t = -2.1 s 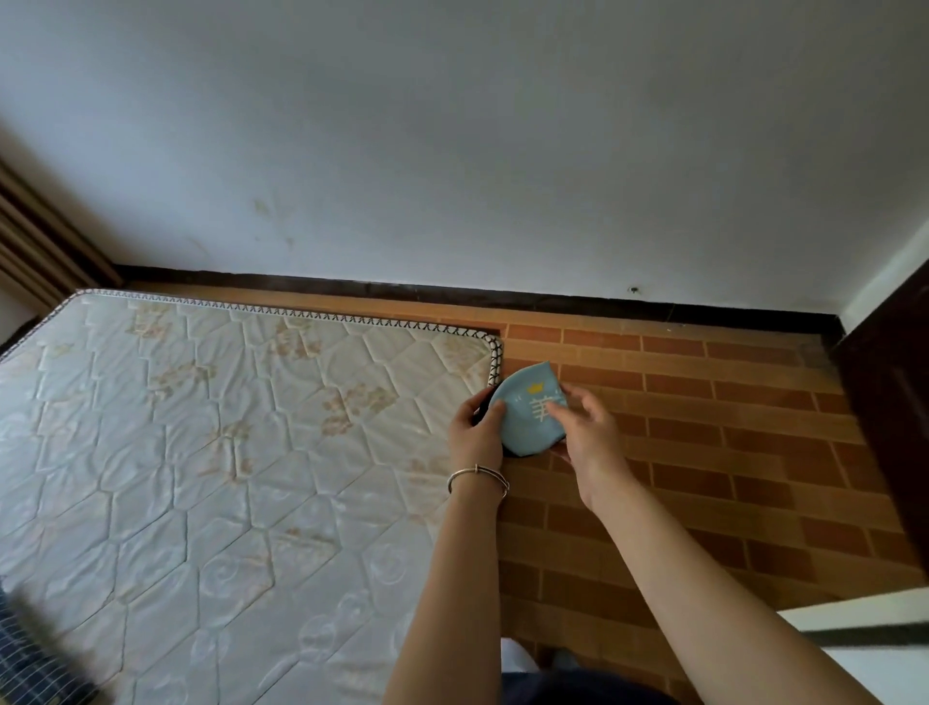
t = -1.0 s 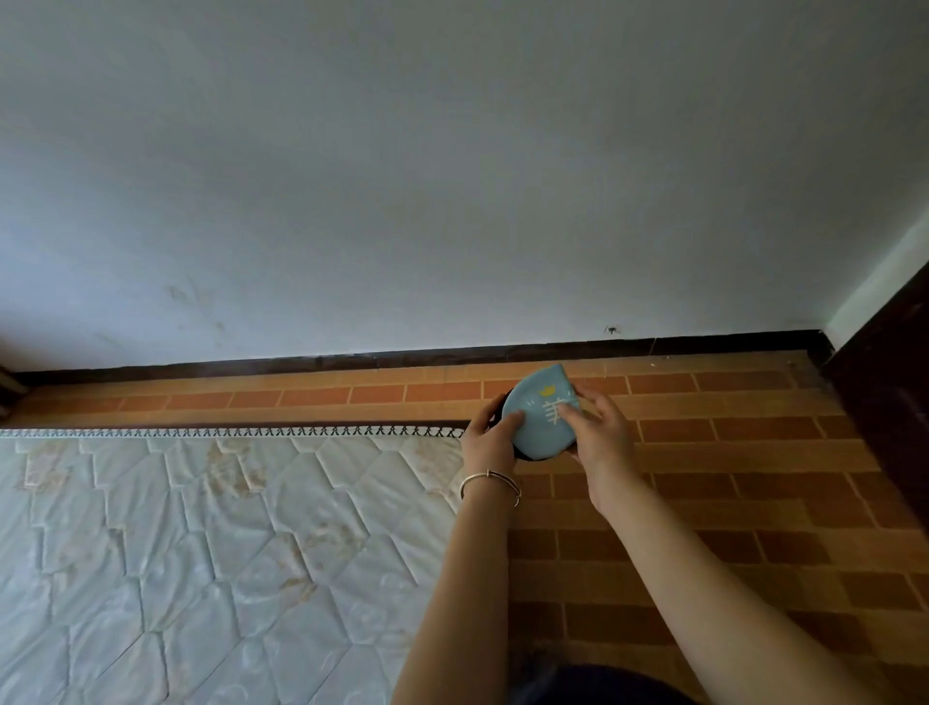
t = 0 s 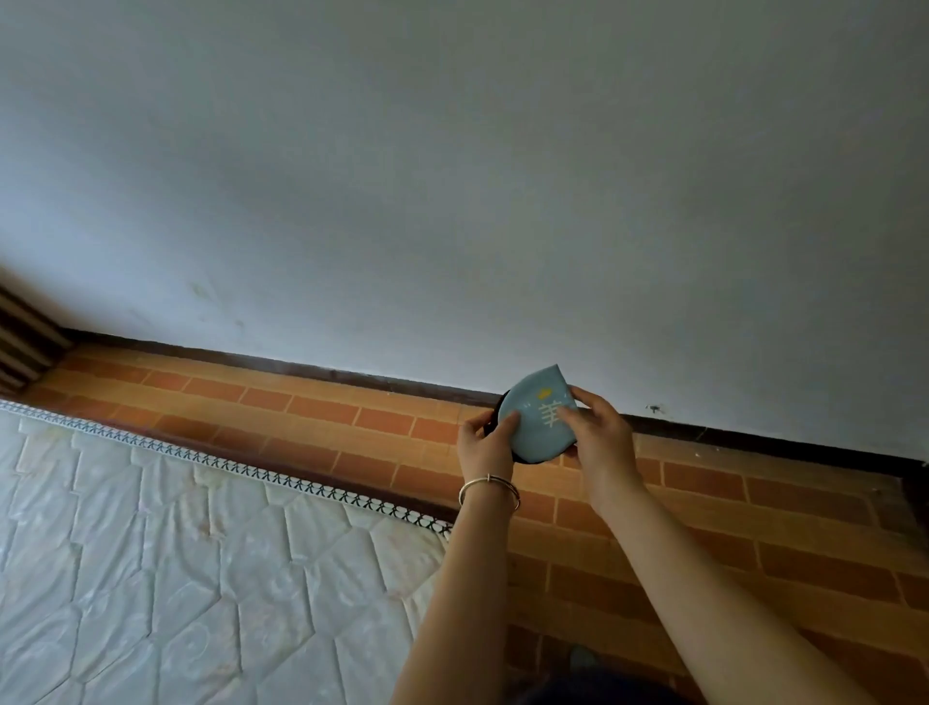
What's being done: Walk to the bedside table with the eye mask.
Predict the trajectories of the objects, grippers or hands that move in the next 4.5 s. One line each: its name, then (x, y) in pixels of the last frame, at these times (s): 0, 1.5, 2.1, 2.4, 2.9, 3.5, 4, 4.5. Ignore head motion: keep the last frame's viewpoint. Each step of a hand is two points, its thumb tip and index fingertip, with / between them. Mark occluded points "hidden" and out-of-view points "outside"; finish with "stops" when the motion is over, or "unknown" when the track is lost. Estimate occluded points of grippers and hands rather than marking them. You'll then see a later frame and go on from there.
light blue eye mask: (536, 416) (411, 253) (352, 225) (329, 207) (269, 229) (138, 249) (90, 258) (26, 241)
left hand: (518, 415)/(500, 413) (400, 257)/(388, 255) (340, 230)/(331, 230) (319, 212)/(312, 211) (257, 236)/(250, 236) (124, 255)/(115, 258) (76, 265)/(66, 267) (13, 249)/(2, 248)
right hand: (562, 401)/(564, 384) (425, 243)/(424, 233) (363, 216)/(359, 206) (338, 197)/(334, 189) (276, 217)/(270, 213) (144, 236)/(140, 231) (94, 244)/(92, 242) (27, 228)/(27, 228)

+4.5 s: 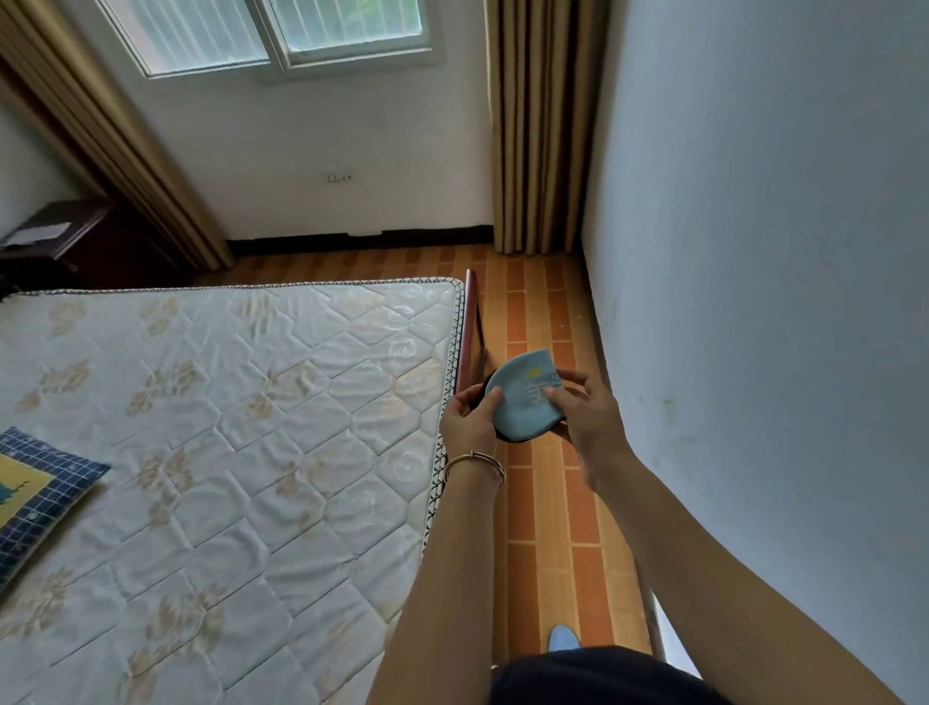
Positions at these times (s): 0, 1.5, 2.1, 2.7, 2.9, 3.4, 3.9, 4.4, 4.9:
light blue eye mask: (525, 395) (455, 209) (488, 143) (490, 121) (481, 108) (456, 87) (433, 84) (410, 67) (379, 75)
left hand: (502, 391)/(490, 387) (442, 208)/(436, 204) (476, 143)/(471, 139) (479, 120)/(475, 118) (469, 110)/(466, 106) (446, 89)/(442, 87) (424, 86)/(420, 84) (401, 70)/(399, 69) (371, 79)/(368, 79)
right hand: (545, 384)/(553, 370) (467, 201)/(476, 194) (499, 136)/(504, 131) (500, 114)/(504, 110) (490, 103)/(494, 97) (464, 82)/(467, 76) (440, 78)/(441, 75) (415, 60)/(414, 58) (384, 66)/(380, 68)

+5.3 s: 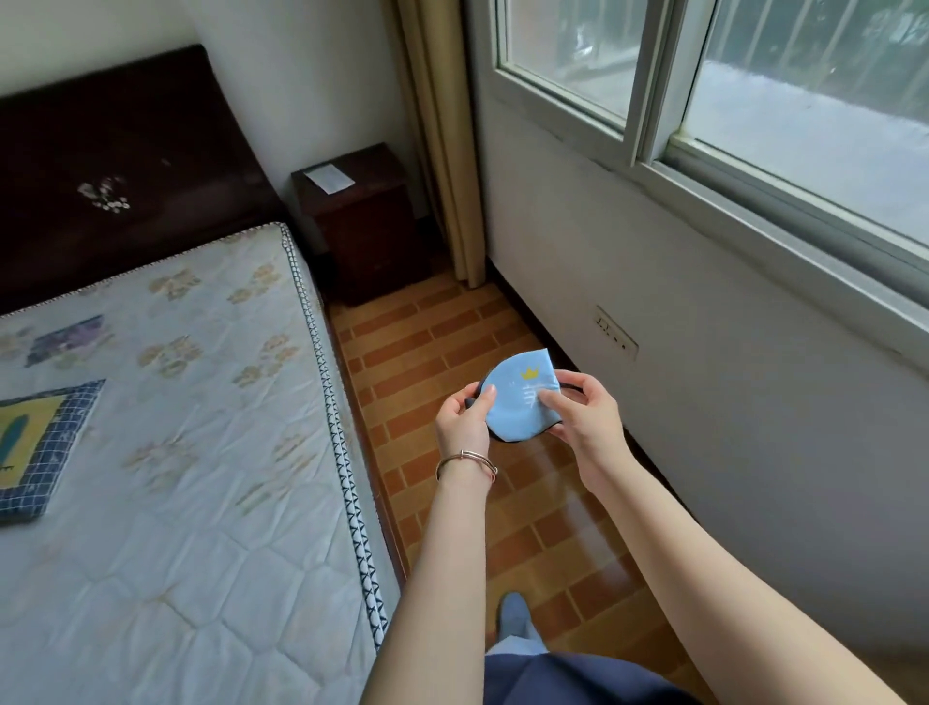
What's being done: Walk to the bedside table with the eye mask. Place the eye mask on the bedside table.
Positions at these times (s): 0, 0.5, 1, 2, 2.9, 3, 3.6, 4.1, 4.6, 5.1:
light blue eye mask: (521, 395) (455, 303) (431, 233) (385, 161) (346, 131) (347, 127) (348, 91) (341, 85) (327, 76) (335, 79)
left hand: (495, 389)/(485, 387) (435, 300)/(426, 298) (415, 232)/(408, 233) (371, 163)/(368, 169) (335, 131)/(333, 138) (335, 127)/(332, 134) (338, 92)/(334, 94) (332, 85)/(328, 83) (319, 78)/(316, 77) (331, 78)/(327, 79)
right hand: (540, 389)/(549, 373) (469, 294)/(478, 284) (441, 218)/(450, 215) (391, 146)/(399, 145) (351, 118)/(359, 117) (351, 115)/(358, 115) (353, 83)/(358, 81) (345, 78)/(351, 78) (331, 70)/(336, 70) (340, 75)/(346, 75)

